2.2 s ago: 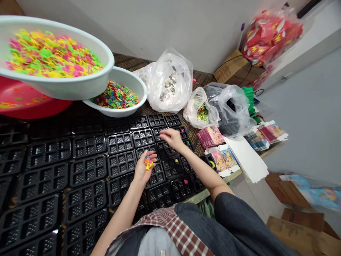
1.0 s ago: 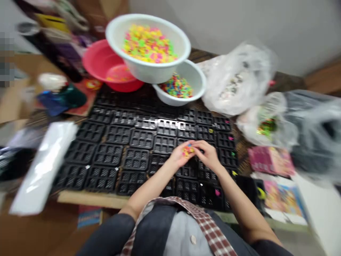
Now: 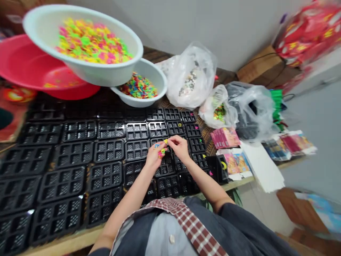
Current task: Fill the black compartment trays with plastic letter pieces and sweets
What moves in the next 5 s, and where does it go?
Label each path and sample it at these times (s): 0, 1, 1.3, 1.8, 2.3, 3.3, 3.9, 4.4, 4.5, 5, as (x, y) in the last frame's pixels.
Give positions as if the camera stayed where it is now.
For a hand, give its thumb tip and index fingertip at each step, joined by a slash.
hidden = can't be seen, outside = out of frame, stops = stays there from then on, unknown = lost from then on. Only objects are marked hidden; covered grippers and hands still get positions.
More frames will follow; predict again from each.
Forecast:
first handful of colorful plastic pieces: (161, 150) (156, 146) (156, 147) (152, 146) (150, 146) (156, 145) (154, 145) (151, 145) stops
blue plastic piece: hidden (157, 141) (157, 142) (154, 140) (152, 137) (156, 116) stops
yellow plastic piece: hidden hidden hidden hidden hidden hidden hidden (163, 132) (162, 133) (166, 141)
left hand: (166, 143)/(164, 142) (155, 139)/(158, 133) (155, 140)/(159, 133) (152, 136)/(153, 135) (150, 136)/(149, 138) (153, 138)/(157, 135) (157, 139)/(154, 136) (150, 137)/(151, 137) (149, 137)/(150, 138) (148, 140)/(148, 135)
right hand: (167, 138)/(167, 141) (161, 141)/(158, 141) (161, 144)/(159, 143) (163, 109)/(161, 110) (149, 139)/(147, 136) (159, 139)/(159, 141) (163, 130)/(163, 133) (163, 129)/(163, 132) (162, 129)/(163, 132) (166, 138)/(165, 140)

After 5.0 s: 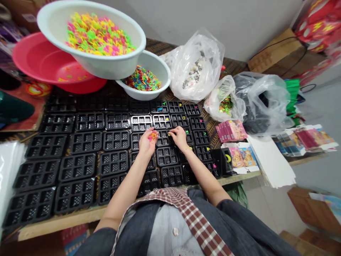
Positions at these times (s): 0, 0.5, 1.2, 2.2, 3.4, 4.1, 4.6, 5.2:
first handful of colorful plastic pieces: (152, 136) (160, 163) (160, 167) (156, 180) hidden (146, 155) (144, 144) (141, 143)
orange plastic piece: hidden (165, 160) hidden (173, 152) stops
pink plastic piece: hidden (163, 166) (157, 175) stops
left hand: (152, 131)/(152, 127) (159, 155)/(164, 151) (161, 162)/(161, 160) (158, 172)/(156, 173) (145, 168)/(145, 166) (144, 147)/(147, 145) (145, 139)/(145, 137) (143, 139)/(142, 139)
right hand: (169, 130)/(169, 133) (165, 159)/(163, 159) (173, 150)/(173, 150) (175, 172)/(174, 168) (149, 156)/(148, 154) (150, 150)/(146, 153) (145, 142)/(144, 143) (147, 139)/(146, 142)

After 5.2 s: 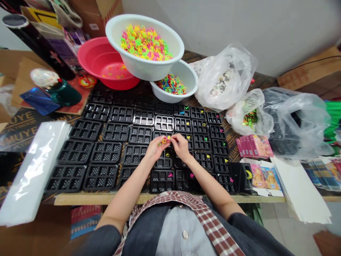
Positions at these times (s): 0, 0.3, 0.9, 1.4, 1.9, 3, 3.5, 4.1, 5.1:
first handful of colorful plastic pieces: (164, 141) (161, 145) (161, 141) (160, 138) (156, 139) (155, 136) (152, 137) hidden hidden
pink plastic piece: hidden hidden (167, 138) (170, 121) hidden (170, 122) stops
yellow plastic ring piece: hidden hidden hidden hidden (164, 131) (169, 107) stops
orange-yellow plastic piece: hidden hidden hidden hidden hidden (158, 133) (169, 122) (164, 127) (164, 127)
left hand: (166, 137)/(165, 137) (167, 139)/(164, 138) (162, 137)/(163, 131) (161, 136)/(160, 133) (155, 132)/(157, 131) (157, 131)/(157, 129) (153, 129)/(154, 129) (151, 127)/(150, 131) (146, 141)/(144, 135)
right hand: (171, 138)/(169, 140) (172, 137)/(170, 139) (165, 139)/(163, 138) (169, 120)/(168, 118) (164, 129)/(163, 130) (157, 132)/(155, 133) (166, 121)/(164, 123) (197, 153)/(196, 148) (227, 191)/(231, 183)

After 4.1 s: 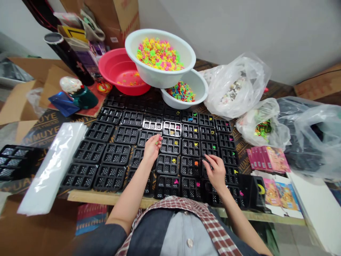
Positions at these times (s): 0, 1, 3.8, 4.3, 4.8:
second handful of colorful plastic pieces: hidden hidden hidden (196, 176) (172, 181)
left hand: (160, 132)/(159, 135) (154, 146)/(153, 140) unknown
right hand: (205, 161)/(204, 155) (236, 204)/(240, 196) (245, 202)/(244, 195) (204, 165)/(191, 166) (175, 169)/(169, 168)

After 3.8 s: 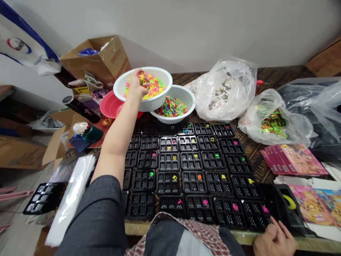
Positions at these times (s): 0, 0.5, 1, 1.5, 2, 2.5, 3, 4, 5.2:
second handful of colorful plastic pieces: hidden (188, 195) (169, 202) (124, 198) (120, 204) (122, 184) (124, 161) (119, 163) (123, 161)
green plastic piece: hidden hidden (177, 202) (164, 199) (151, 196) (149, 199) stops
right hand: (269, 222)/(267, 211) (200, 181)/(187, 183) (175, 187)/(167, 187) (149, 194)/(151, 190) (150, 202)/(150, 198) (152, 174)/(152, 174) (153, 140)/(154, 141) unknown

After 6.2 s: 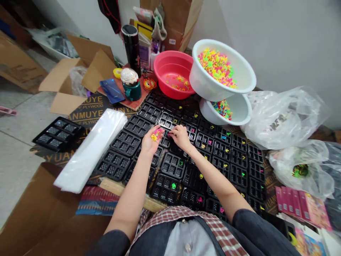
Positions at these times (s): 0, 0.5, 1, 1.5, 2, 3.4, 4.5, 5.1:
second handful of colorful plastic pieces: (157, 134) (162, 137) (156, 141) (151, 161) (146, 170) (133, 170) (106, 174) (125, 145)
pink plastic piece: hidden hidden hidden hidden hidden (138, 163) (124, 164) hidden
left hand: (158, 127)/(159, 125) (166, 132)/(165, 128) (159, 129)/(158, 133) (153, 149)/(150, 152) (148, 156)/(147, 163) (135, 160)/(133, 156) (100, 160)/(103, 160) (150, 126)/(145, 139)
right hand: (169, 132)/(167, 132) (166, 130)/(165, 131) (165, 137)/(163, 129) (156, 156)/(156, 154) (149, 163)/(149, 159) (136, 162)/(135, 163) (124, 157)/(123, 159) (148, 131)/(145, 132)

